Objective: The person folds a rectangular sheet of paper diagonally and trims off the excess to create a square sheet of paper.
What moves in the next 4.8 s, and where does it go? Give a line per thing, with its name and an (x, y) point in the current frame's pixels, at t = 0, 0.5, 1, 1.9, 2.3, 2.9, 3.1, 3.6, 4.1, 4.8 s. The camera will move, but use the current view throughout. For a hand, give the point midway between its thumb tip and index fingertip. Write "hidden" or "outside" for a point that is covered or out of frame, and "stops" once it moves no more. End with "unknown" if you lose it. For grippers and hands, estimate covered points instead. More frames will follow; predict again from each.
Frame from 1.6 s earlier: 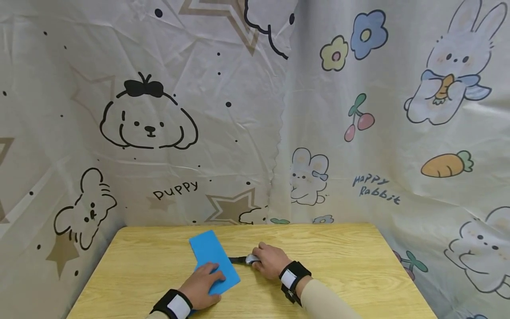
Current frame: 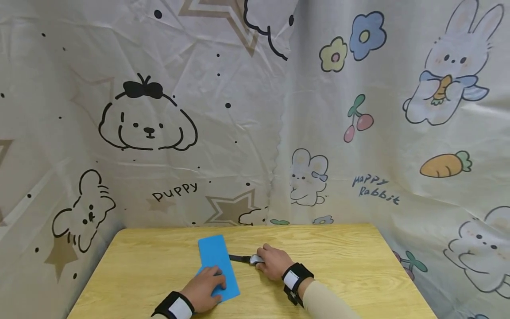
utility knife: (256, 261) (254, 260) (255, 258) (248, 256) (251, 255) (252, 253) (246, 252) (252, 252) (253, 249) (294, 263)
left hand: (220, 288) (218, 273) unknown
right hand: (251, 258) (248, 258) (250, 256) (244, 254) (246, 253) (247, 251) (243, 251) (247, 250) (249, 247) (288, 260)

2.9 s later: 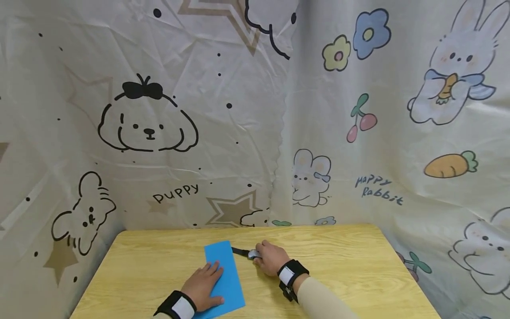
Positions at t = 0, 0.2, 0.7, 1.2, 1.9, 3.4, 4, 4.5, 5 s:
large blue paper sheet: (221, 282) (221, 282) (221, 282) (221, 283) (222, 281) (233, 289) (241, 286) stops
narrow blue paper strip: hidden hidden hidden (226, 274) (226, 275) (243, 275) (271, 270) (283, 270) (283, 271)
utility knife: (254, 255) (248, 254) (254, 254) (255, 251) (297, 265) (307, 273) stops
left hand: (220, 280) (221, 280) (221, 280) (221, 281) (221, 280) (221, 292) (221, 292) (223, 290) (224, 288)
right hand: (249, 253) (245, 252) (249, 252) (251, 249) (290, 262) (222, 282) (250, 274) (260, 274) (260, 274)

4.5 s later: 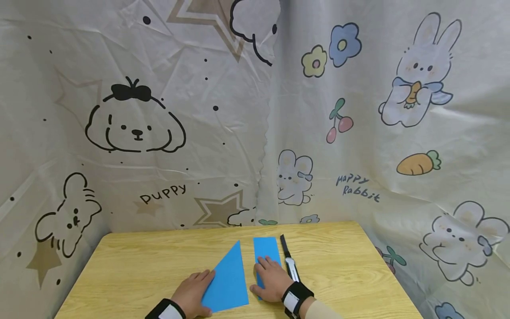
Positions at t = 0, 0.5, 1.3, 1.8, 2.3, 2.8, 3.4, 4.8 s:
large blue paper sheet: (229, 283) (230, 283) (231, 280) (230, 263) (227, 264) (231, 268) (227, 262) (220, 279)
left hand: (211, 287) (212, 286) (209, 280) (208, 263) (210, 259) (213, 260) (199, 255) (192, 269)
right hand: (247, 271) (247, 271) (240, 258) (238, 241) (236, 246) (236, 250) (240, 245) (234, 248)

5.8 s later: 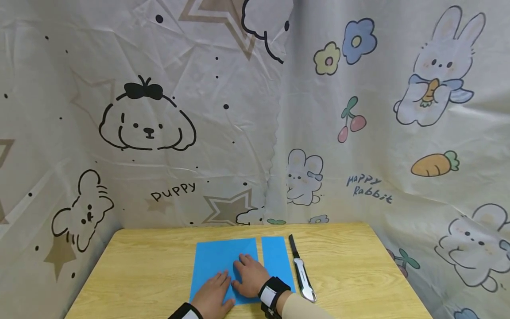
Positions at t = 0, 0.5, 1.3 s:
right hand: (228, 267) (231, 262) (237, 252)

